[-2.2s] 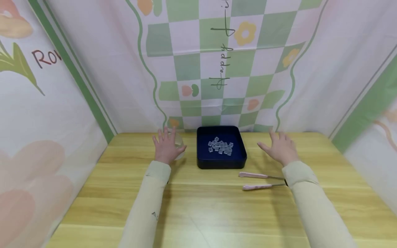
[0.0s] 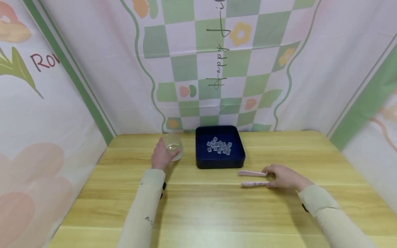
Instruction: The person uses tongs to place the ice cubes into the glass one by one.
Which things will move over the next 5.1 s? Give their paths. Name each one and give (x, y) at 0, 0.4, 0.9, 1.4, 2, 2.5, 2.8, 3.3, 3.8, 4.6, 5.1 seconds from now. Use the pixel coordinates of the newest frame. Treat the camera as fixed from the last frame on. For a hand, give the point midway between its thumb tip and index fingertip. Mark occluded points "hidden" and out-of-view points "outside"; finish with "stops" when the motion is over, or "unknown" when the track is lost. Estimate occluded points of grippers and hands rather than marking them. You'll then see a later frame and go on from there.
pink-tipped tongs: (263, 179) (263, 176) (263, 173) (259, 170) (251, 158) (247, 147) (239, 146) (228, 148) (224, 150) stops
right hand: (272, 181) (272, 178) (272, 175) (269, 172) (262, 160) (257, 149) (249, 147) (238, 150) (233, 155) (232, 156) (235, 156)

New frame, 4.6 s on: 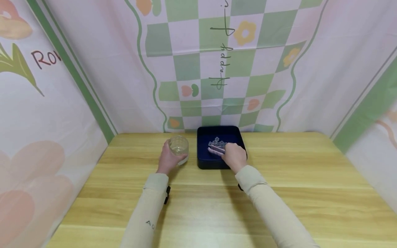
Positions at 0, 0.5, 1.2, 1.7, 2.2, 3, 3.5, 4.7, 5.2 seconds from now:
pink-tipped tongs: (223, 151) (226, 152) (232, 152) (234, 150) (234, 145) (212, 142) (203, 146) (202, 147) (207, 143)
clear ice cube: (210, 149) (211, 148) (215, 148) (216, 146) (215, 139) (193, 135) (185, 140) hidden hidden
right hand: (234, 156) (237, 157) (242, 156) (244, 154) (243, 148) (221, 144) (213, 148) (211, 150) (217, 144)

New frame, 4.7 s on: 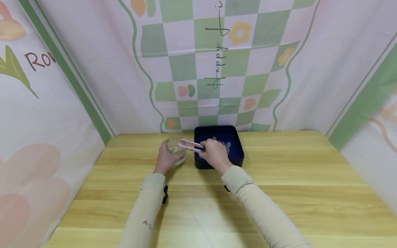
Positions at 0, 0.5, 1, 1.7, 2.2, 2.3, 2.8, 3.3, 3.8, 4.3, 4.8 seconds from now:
pink-tipped tongs: (198, 147) (204, 143) (222, 137) (234, 148) (234, 150) (234, 150) (234, 150) (234, 150) (234, 151) (234, 151) (234, 145)
clear ice cube: (218, 152) (218, 152) (218, 152) (218, 152) (218, 152) (218, 152) (218, 152) (218, 152) (218, 152) (218, 151) (216, 142)
right hand: (208, 150) (214, 144) (232, 138) (245, 149) (246, 152) (246, 153) (245, 152) (244, 151) (245, 153) (245, 154) (243, 147)

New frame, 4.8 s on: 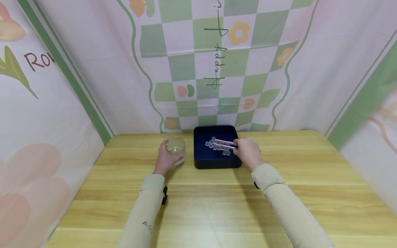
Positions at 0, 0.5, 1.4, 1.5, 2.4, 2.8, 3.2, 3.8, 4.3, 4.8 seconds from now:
pink-tipped tongs: (233, 145) (231, 142) (208, 141) (205, 141) (198, 147) (197, 147) (198, 146) (213, 135) (236, 140) (240, 150)
clear ice cube: (215, 142) (213, 138) (189, 138) (187, 138) (180, 145) hidden hidden hidden hidden hidden
right hand: (243, 147) (240, 144) (217, 143) (216, 143) (207, 149) (207, 149) (207, 148) (224, 136) (245, 142) (251, 152)

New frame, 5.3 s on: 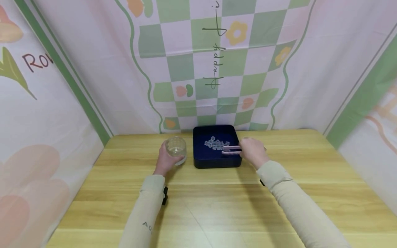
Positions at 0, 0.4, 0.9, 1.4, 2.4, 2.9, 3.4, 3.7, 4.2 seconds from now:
pink-tipped tongs: (239, 149) (238, 150) (237, 151) (238, 149) (226, 138) (207, 139) (198, 146) stops
clear ice cube: (224, 152) (224, 152) (223, 151) (223, 149) (206, 134) (188, 135) (180, 143) (180, 144) hidden
right hand: (251, 153) (249, 152) (249, 154) (249, 153) (235, 139) (218, 140) (209, 147) stops

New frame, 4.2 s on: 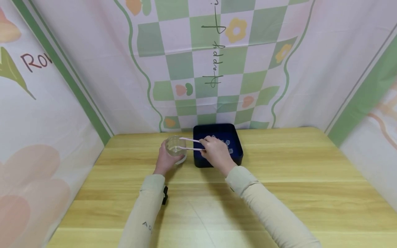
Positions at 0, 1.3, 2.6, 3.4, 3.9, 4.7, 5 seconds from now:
pink-tipped tongs: (197, 145) (240, 146) (236, 150) (235, 148) (232, 144) (216, 139) (208, 141)
clear ice cube: (231, 151) (231, 151) (227, 150) (223, 146) (217, 140) (199, 134) (190, 136)
right hand: (208, 146) (252, 150) (249, 150) (248, 151) (244, 149) (227, 142) (218, 143)

